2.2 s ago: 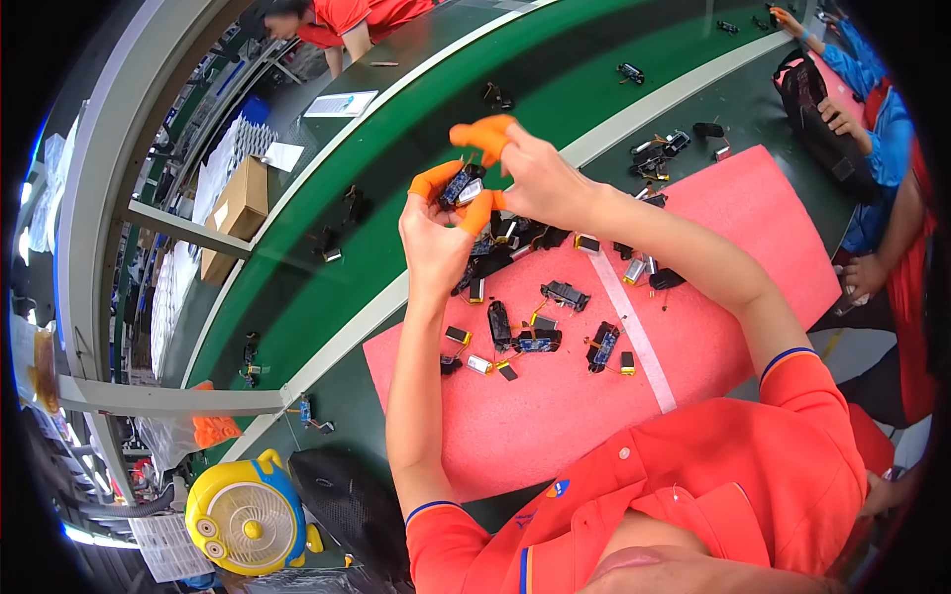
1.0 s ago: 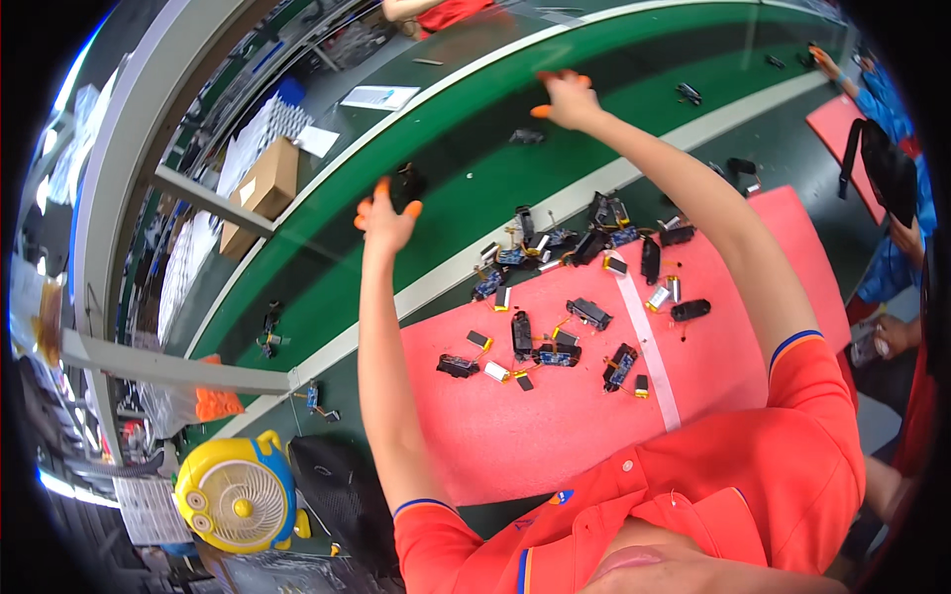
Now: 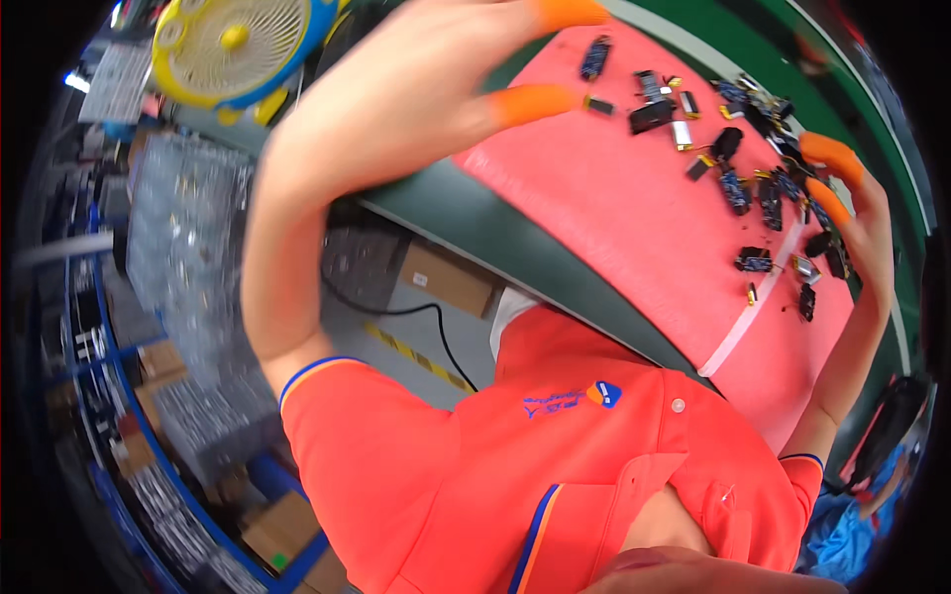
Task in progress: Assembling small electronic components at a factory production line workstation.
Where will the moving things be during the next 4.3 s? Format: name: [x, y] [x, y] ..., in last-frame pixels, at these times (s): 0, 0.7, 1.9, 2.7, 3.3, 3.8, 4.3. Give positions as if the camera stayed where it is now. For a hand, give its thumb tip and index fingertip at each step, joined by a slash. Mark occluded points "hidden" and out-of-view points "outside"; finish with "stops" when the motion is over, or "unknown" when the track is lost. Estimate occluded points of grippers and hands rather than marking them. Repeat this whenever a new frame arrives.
black circuit module with battery: hidden hidden hidden outside [801, 66] hidden [842, 55]
left hand: [555, 96]/[583, 1] [496, 315]/[499, 314] [320, 280]/[313, 273] outside [730, 61]/[744, 53] [782, 31]/[786, 9] [771, 48]/[791, 26]
right hand: [814, 192]/[807, 151] [692, 304]/[673, 272] [639, 307]/[624, 284] [779, 99]/[783, 66] [753, 90]/[764, 53] [798, 60]/[809, 52] [781, 74]/[772, 70]

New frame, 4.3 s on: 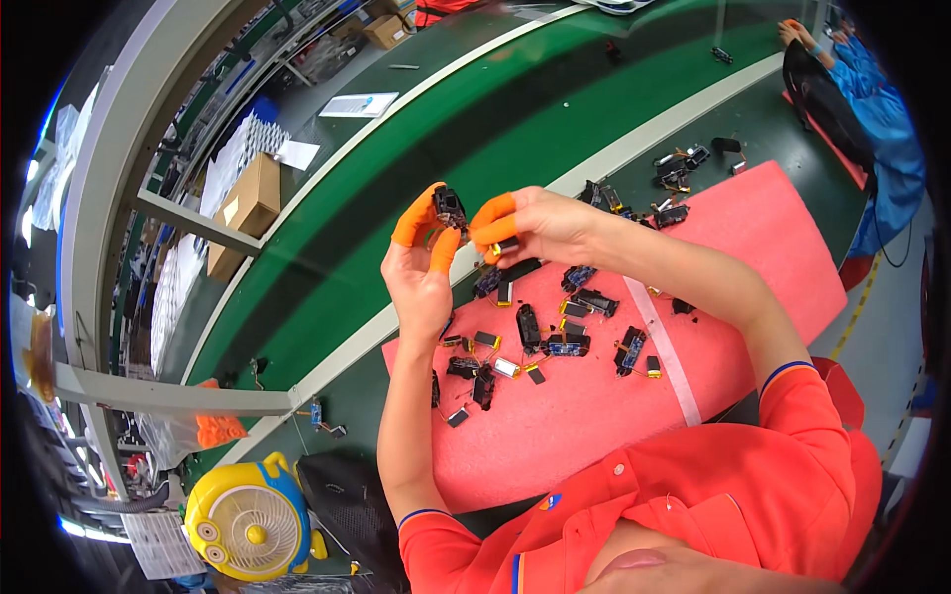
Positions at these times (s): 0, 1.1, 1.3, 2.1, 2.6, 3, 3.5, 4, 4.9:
black circuit module with battery: [450, 208] [451, 211] [463, 214] [458, 217] [462, 225] [468, 222] [472, 226] [471, 228] [472, 237]
left hand: [452, 229]/[431, 189] [449, 229]/[443, 196] [459, 233]/[448, 197] [476, 234]/[460, 202] [466, 237]/[449, 208] [483, 237]/[472, 198] [489, 249]/[482, 205] [479, 245]/[482, 205] [478, 243]/[484, 218]
right hand: [478, 232]/[474, 237] [489, 229]/[484, 219] [492, 229]/[485, 218] [490, 231]/[485, 217] [521, 247]/[491, 230] [523, 244]/[493, 230] [530, 247]/[500, 238] [506, 235]/[490, 222] [514, 220]/[492, 216]

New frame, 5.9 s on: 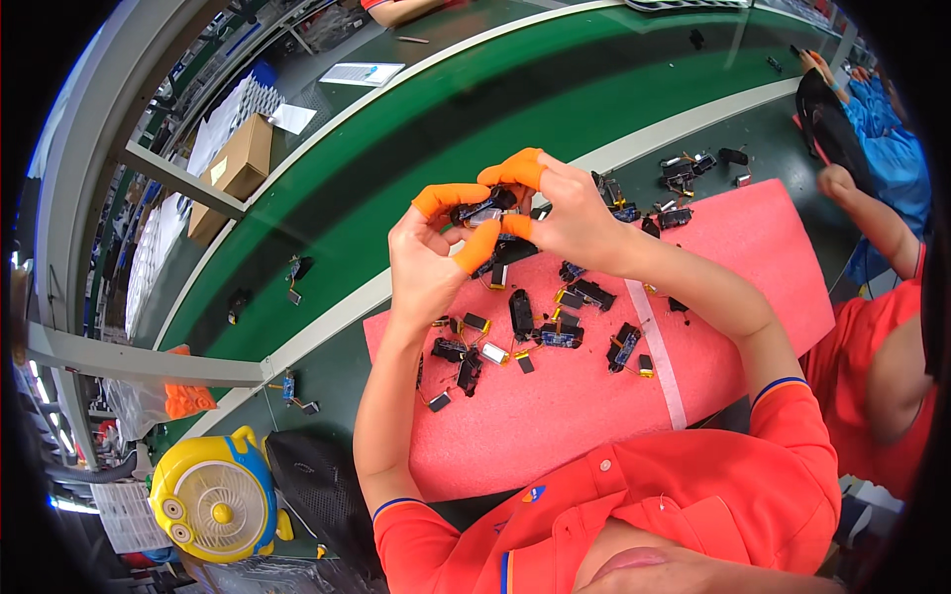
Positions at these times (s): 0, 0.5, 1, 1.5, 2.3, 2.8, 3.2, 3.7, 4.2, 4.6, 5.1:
black mesh cap: [316, 493] [316, 493] [316, 493] [316, 493] [316, 493] [316, 493] [316, 493] [316, 493] [344, 499] [309, 479] [329, 468]
black circuit module with battery: [481, 206] [485, 223] [479, 206] [521, 97] [597, 42] stops
left hand: [490, 225]/[480, 192] [490, 234]/[472, 197] [475, 228]/[440, 150] [362, 233]/[348, 195] [384, 400]/[375, 404] [225, 490]/[173, 491] [188, 494]/[145, 493] [175, 499]/[141, 507] [387, 509]/[309, 487] [324, 496]/[259, 457] [400, 196]/[399, 173]
right hand: [502, 222]/[490, 178] [504, 237]/[488, 193] [499, 218]/[492, 178] [541, 128]/[538, 103] [567, 352]/[507, 323] [563, 348]/[505, 327] [566, 345]/[512, 328] [571, 354]/[514, 340] [566, 351]/[509, 338] [551, 354]/[492, 343] [547, 347]/[492, 335]

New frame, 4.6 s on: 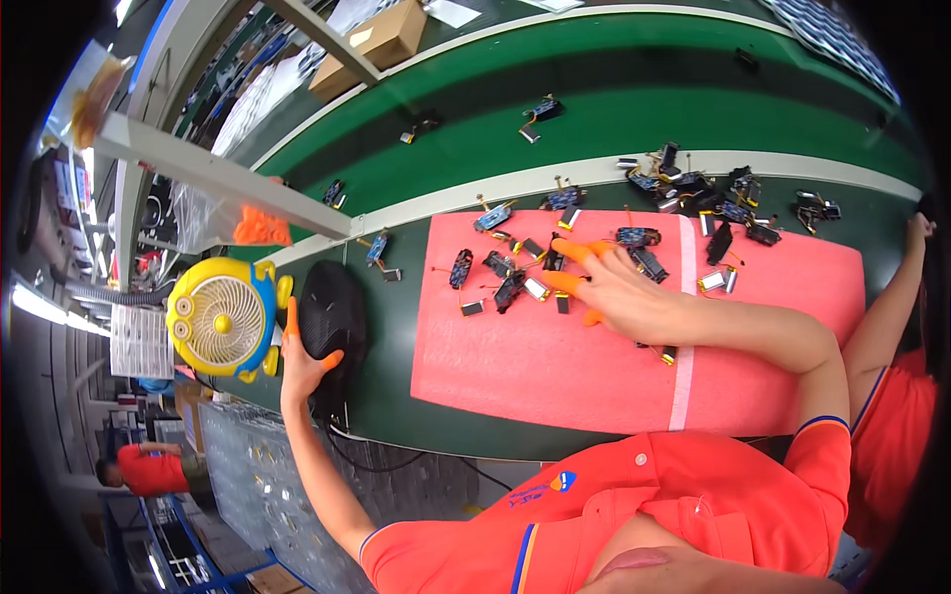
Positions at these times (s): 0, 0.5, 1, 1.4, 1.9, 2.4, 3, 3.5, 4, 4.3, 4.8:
black mesh cap: [334, 330] [359, 320] stops
black circuit module with battery: [544, 108] [544, 108] [589, 105] [556, 117] [529, 103] [500, 98] [534, 125] [559, 118] [570, 131] [574, 139] [578, 138]
left hand: [339, 354]/[297, 298] [517, 118]/[523, 98] [635, 127]/[615, 102] [594, 130]/[591, 91] [574, 106]/[568, 79] [549, 106]/[545, 77] [567, 134]/[560, 102] [595, 118]/[589, 83] [591, 122]/[597, 99] [596, 130]/[599, 102] [616, 132]/[615, 105]
right hand: [597, 306]/[550, 271] [595, 295]/[552, 262] [614, 130]/[616, 98] [604, 152]/[604, 143] [639, 218]/[641, 207] [617, 214]/[612, 209] [587, 171]/[588, 146] [617, 142]/[613, 129] [633, 146]/[632, 130] [632, 157]/[632, 139] [635, 141]/[634, 128]

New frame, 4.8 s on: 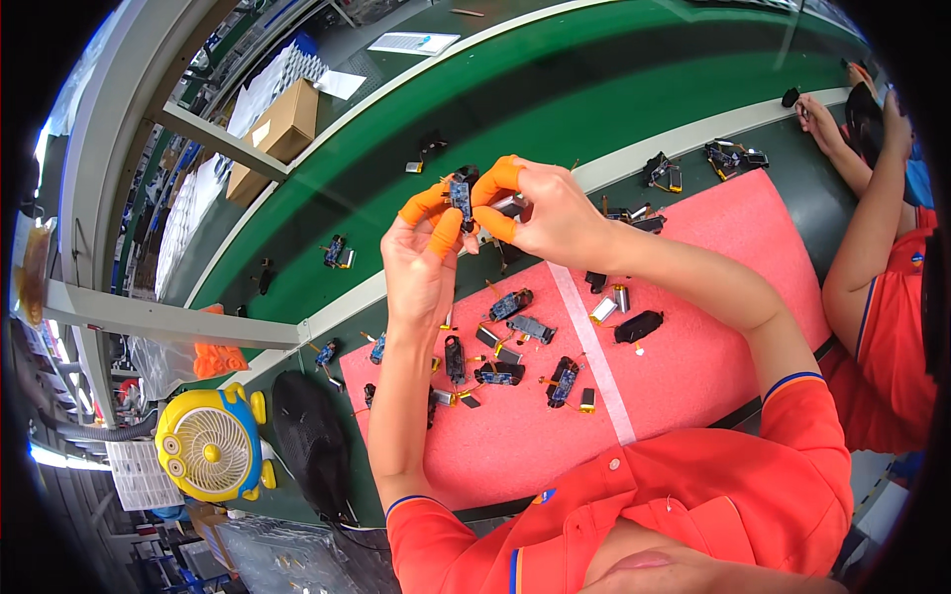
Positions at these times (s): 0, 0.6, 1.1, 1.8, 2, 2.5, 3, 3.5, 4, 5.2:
black circuit module with battery: [462, 196] [472, 191] [430, 219] [438, 231] [439, 232] [468, 210] [471, 228] [533, 144] [677, 83] [677, 83]
black circuit module with battery: [432, 147] [432, 147] [432, 147] [432, 147] [432, 147] [432, 147] [432, 147] [432, 147] [484, 127] [437, 183]
left hand: [459, 213]/[453, 181] [467, 216]/[452, 178] [453, 214]/[442, 184] [487, 224]/[471, 184] [489, 224]/[461, 185] [476, 226]/[452, 164] [475, 227]/[453, 172] [475, 225]/[456, 167] [446, 228]/[440, 187] [434, 208]/[413, 173]
right hand: [485, 212]/[481, 197] [485, 209]/[480, 194] [511, 225]/[486, 201] [502, 216]/[472, 190] [494, 223]/[472, 182] [492, 216]/[475, 176] [485, 223]/[474, 189] [538, 150]/[526, 117] [481, 139]/[473, 124] [464, 212]/[458, 210]

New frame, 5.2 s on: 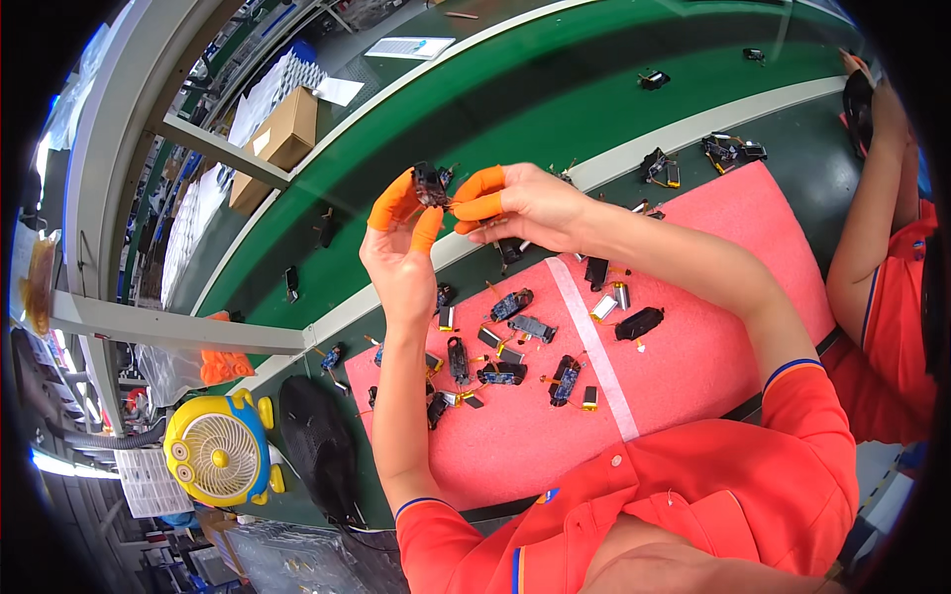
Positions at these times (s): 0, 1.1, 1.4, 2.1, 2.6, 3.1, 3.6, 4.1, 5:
black circuit module with battery: [431, 184] [443, 201] [437, 207] [441, 210] [451, 211] [459, 210] [593, 116] [663, 59] [663, 59]
black circuit module with battery: [366, 232] [366, 232] [366, 232] [366, 232] [366, 232] [366, 232] [366, 232] [531, 144] [446, 194]
left hand: [433, 209]/[411, 175] [433, 215]/[436, 182] [457, 217]/[443, 181] [472, 222]/[451, 178] [474, 225]/[447, 185] [469, 232]/[429, 161] [463, 218]/[447, 164] [472, 221]/[459, 188] [450, 207]/[430, 175]
right hand: [462, 213]/[456, 211] [481, 212]/[472, 201] [474, 218]/[465, 199] [507, 227]/[474, 211] [484, 228]/[457, 187] [481, 217]/[466, 186] [566, 104]/[563, 82] [540, 146]/[541, 136] [470, 207]/[472, 203]

